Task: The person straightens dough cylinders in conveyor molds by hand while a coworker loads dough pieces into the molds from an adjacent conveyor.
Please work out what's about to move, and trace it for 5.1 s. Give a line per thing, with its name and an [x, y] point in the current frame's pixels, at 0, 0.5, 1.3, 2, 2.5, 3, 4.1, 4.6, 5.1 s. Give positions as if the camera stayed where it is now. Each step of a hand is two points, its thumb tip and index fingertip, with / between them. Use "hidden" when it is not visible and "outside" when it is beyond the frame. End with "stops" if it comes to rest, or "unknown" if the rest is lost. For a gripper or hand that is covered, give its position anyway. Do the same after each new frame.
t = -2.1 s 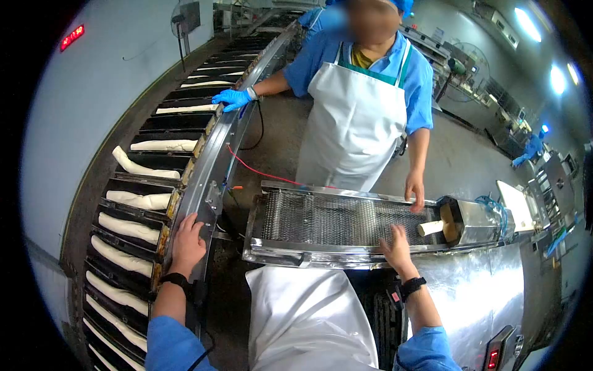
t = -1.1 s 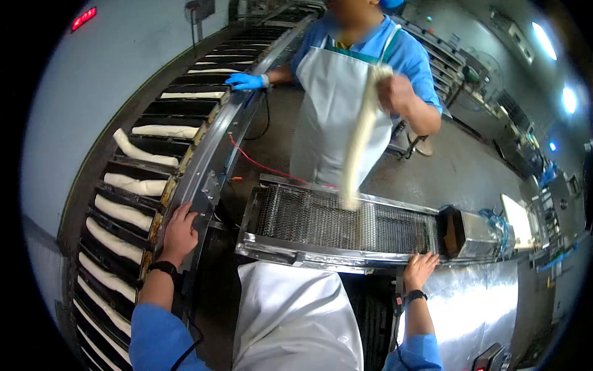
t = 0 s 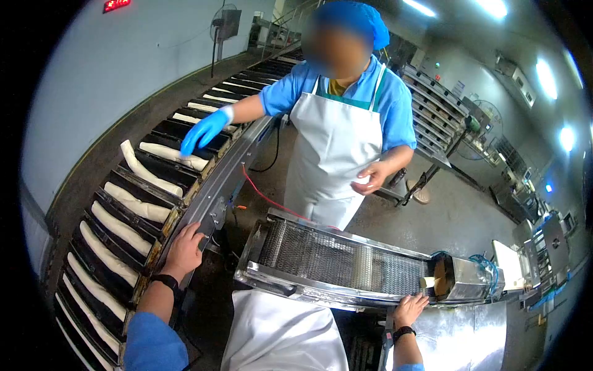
white dough cylinder: [427, 282] [414, 270] [109, 215] stops
white dough cylinder: hidden hidden [415, 266] [384, 271] [164, 143] [87, 232] stops
left hand: [195, 250]/[200, 238] [201, 228]/[207, 217] [202, 238]/[208, 225] [196, 232]/[201, 219] [208, 211]/[213, 201] [217, 206]/[222, 194] [99, 257]/[85, 253] [209, 205]/[209, 183] [207, 208]/[214, 197]
right hand: [409, 297]/[423, 293] [395, 279]/[409, 273] [463, 141]/[458, 139] [365, 273]/[370, 265] [269, 132]/[277, 120] [364, 179]/[357, 170] [438, 217]/[444, 208] [391, 300]/[401, 292] [395, 294]/[412, 291]

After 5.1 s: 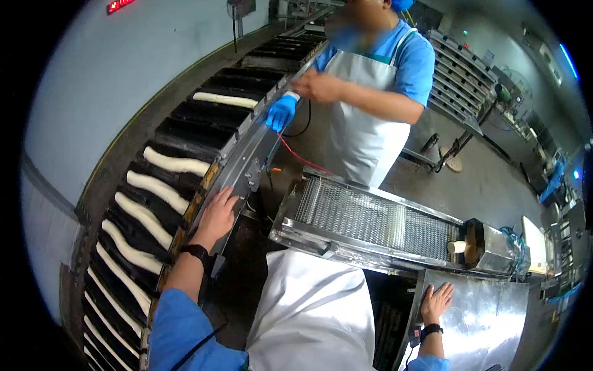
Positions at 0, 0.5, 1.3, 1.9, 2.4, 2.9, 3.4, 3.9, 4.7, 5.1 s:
white dough cylinder: [456, 248] [456, 248] [456, 248] [419, 225] [402, 226] [340, 138] [173, 165] stops
black multi-slot mold pan: [213, 113] [202, 123] [211, 121] [211, 119] [202, 117] [195, 118] [218, 118] [226, 117] [238, 115] [233, 114]
left hand: [230, 211]/[236, 197] [210, 188]/[200, 171] [209, 179]/[181, 177] [214, 175]/[175, 176] [214, 173]/[174, 175] [213, 172]/[175, 175] [217, 173]/[178, 173] [216, 176]/[179, 176] [216, 175]/[174, 176] unknown
right hand: [431, 287]/[448, 283] [426, 272]/[445, 270] [432, 260]/[449, 256] [411, 247]/[424, 227] [367, 232]/[366, 222] [382, 77]/[377, 78] [361, 95]/[350, 89] [409, 255]/[414, 245] [440, 259]/[455, 252] [440, 258]/[455, 247]

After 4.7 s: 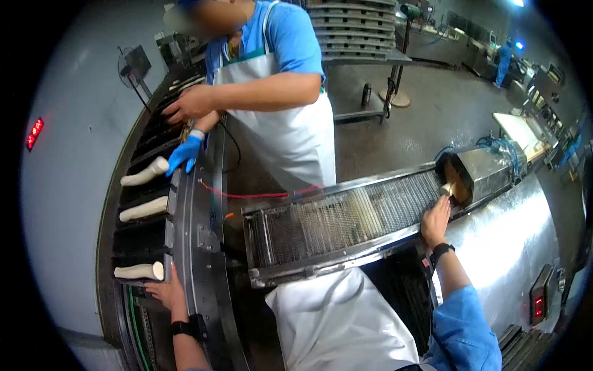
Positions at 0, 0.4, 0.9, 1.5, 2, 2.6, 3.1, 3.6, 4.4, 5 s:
white dough cylinder: [139, 272] [139, 272] [139, 272] [139, 272] [139, 272] [137, 299] [136, 346] stops
white dough cylinder: [447, 190] [447, 190] [432, 197] [223, 206] [131, 268] [131, 268] [143, 295] [158, 327] [130, 317] [122, 302]
black multi-slot mold pan: [145, 211] [141, 214] [136, 217] [127, 228] [125, 232] [132, 283] stops
right hand: [431, 213]/[444, 196] [431, 212]/[441, 192] [426, 207]/[423, 198] [288, 91]/[268, 103] [451, 164]/[425, 144] [499, 237]/[493, 212] [450, 265]/[444, 253] [469, 270]/[464, 262] [440, 264]/[433, 256] [421, 209]/[434, 197]

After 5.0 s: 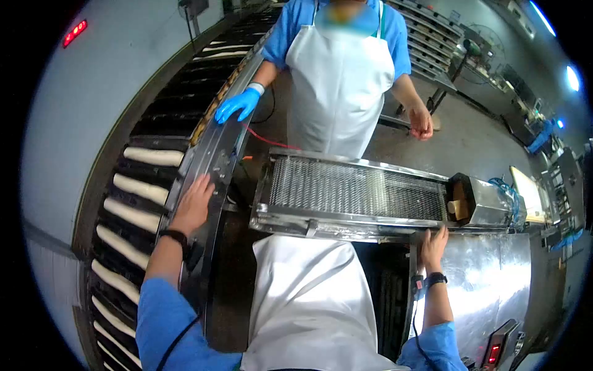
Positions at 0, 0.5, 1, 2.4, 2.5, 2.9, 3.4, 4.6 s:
white dough cylinder: hidden hidden hidden hidden [447, 200] [447, 200] [438, 203] [140, 150]
black multi-slot mold pan with crusted edge: [178, 100] [178, 100] [178, 100] [178, 100] [178, 100] [178, 100] [178, 100] [150, 155]
left hand: [206, 202]/[213, 185] [209, 204]/[211, 186] [209, 204]/[211, 184] [209, 204]/[209, 185] [209, 205]/[209, 186] [209, 203]/[210, 185] [198, 209]/[193, 190] [163, 214]/[134, 207]
right hand: [428, 232]/[442, 225] [426, 217]/[445, 215] [427, 218]/[444, 214] [428, 218]/[444, 215] [428, 218]/[444, 215] [429, 216]/[444, 207] [427, 207]/[429, 199] [302, 107]/[290, 73]

